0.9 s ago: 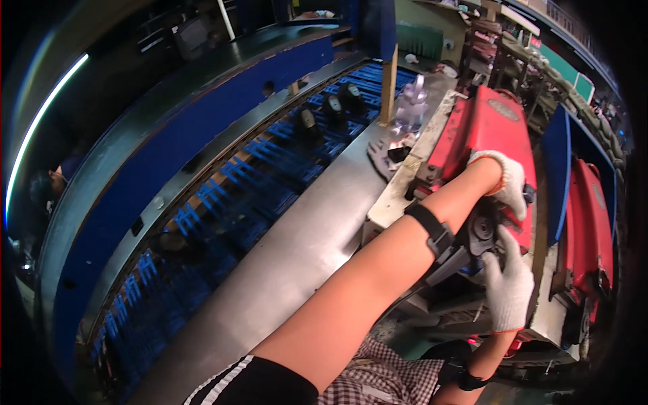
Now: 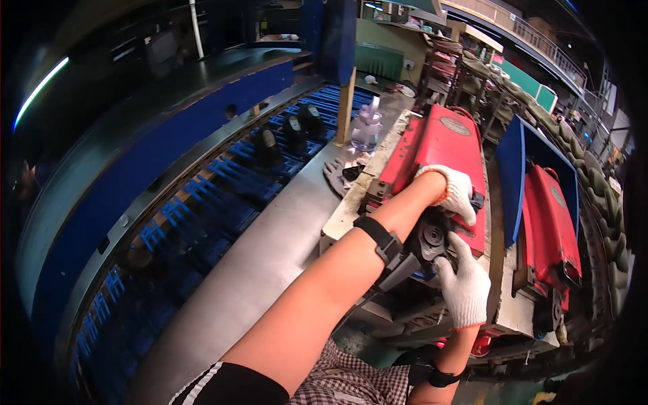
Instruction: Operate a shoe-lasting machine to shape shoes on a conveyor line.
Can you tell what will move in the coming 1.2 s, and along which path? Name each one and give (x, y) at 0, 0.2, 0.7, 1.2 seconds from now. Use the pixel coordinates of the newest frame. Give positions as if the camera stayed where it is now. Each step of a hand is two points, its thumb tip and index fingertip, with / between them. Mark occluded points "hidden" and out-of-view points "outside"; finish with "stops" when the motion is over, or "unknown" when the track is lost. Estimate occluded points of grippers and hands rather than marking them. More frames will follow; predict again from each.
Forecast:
red machine lid: (450, 157) (444, 155) (447, 160) (484, 142)
metal latch lever with tape-wrapped handle: (432, 244) (429, 243) (414, 239) (413, 250)
left hand: (467, 225)/(451, 213) (462, 225)/(446, 213) (458, 213)/(451, 205) (497, 124)/(501, 85)
right hand: (440, 260)/(454, 234) (439, 261)/(451, 234) (386, 266)/(391, 238) (439, 197)/(453, 177)

